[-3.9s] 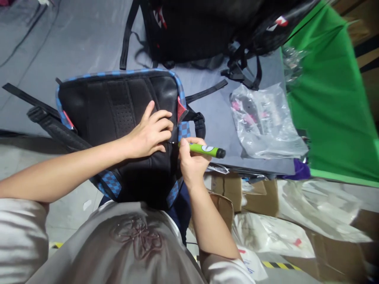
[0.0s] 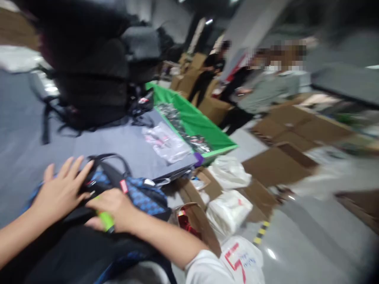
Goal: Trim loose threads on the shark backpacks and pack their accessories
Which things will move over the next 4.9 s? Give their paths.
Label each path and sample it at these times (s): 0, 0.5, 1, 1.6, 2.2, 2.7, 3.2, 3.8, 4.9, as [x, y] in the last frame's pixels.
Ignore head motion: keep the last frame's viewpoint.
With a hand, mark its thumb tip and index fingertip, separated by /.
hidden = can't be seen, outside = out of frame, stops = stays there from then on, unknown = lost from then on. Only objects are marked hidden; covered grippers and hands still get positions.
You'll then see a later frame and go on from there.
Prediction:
blue checkered shark backpack: [95, 233] [92, 223] [91, 224] [86, 225] [85, 225] [84, 224] [84, 225] [83, 224] [101, 209]
green stick lighter: [104, 218] [115, 192] [110, 190] [111, 191] [107, 190] [105, 192] stops
left hand: [92, 185]/[97, 160] [93, 189]/[95, 158] [95, 188]/[95, 157] [96, 189]/[106, 154] [97, 187]/[104, 155] [96, 186]/[105, 155] [96, 185]/[104, 156] [96, 184]/[105, 157] [88, 181]/[99, 156]
right hand: [84, 227]/[90, 208] [103, 196]/[100, 186] [104, 196]/[101, 193] [105, 196]/[102, 193] [100, 196]/[97, 195] [100, 196]/[98, 195] [98, 196]/[97, 194] [97, 197]/[98, 195] [92, 197]/[98, 193]

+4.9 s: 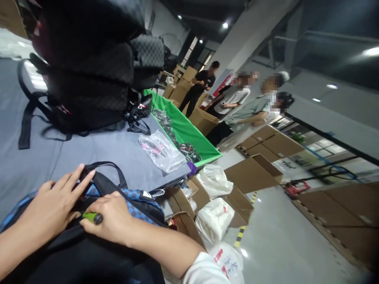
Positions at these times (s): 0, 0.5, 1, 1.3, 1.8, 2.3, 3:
blue checkered shark backpack: [89, 241] [87, 247] [75, 266] [91, 256] [84, 264] [74, 275] [67, 277]
green stick lighter: [92, 217] [76, 231] [76, 234] [92, 224] [67, 238] [63, 240] [62, 240]
right hand: [76, 226]/[84, 219] [55, 244]/[76, 230] [67, 236]/[76, 228] [78, 230]/[80, 225] [51, 247]/[51, 240] [46, 247]/[49, 242] [48, 246]/[49, 242]

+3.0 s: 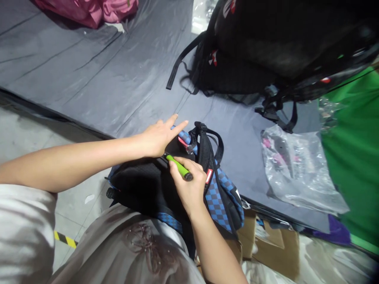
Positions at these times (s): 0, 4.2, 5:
blue checkered shark backpack: [172, 189] [169, 178] [169, 178]
green stick lighter: [179, 167] hidden outside
left hand: [159, 147]/[187, 122] [288, 167]/[279, 157] outside/[353, 223]
right hand: [172, 163]/[172, 161] [263, 173]/[259, 172] [371, 242]/[354, 238]

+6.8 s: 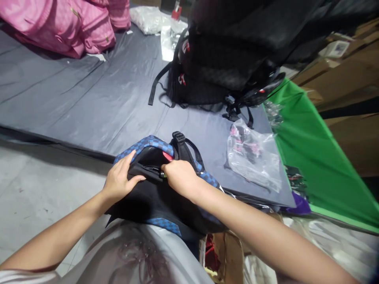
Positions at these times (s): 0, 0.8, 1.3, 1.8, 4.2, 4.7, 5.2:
blue checkered shark backpack: [163, 189] [163, 189] [160, 192] [158, 185] [146, 93] [103, 96] [100, 89]
green stick lighter: [163, 174] [142, 165] [182, 180] [262, 189] hidden hidden hidden
left hand: [144, 174]/[135, 151] [138, 171]/[133, 152] [138, 167]/[132, 147] [137, 164]/[127, 144] outside [12, 64]/[9, 64] [39, 55]/[42, 53]
right hand: [169, 171]/[166, 174] [143, 165]/[142, 165] [188, 178]/[185, 175] [267, 187]/[266, 182] unknown

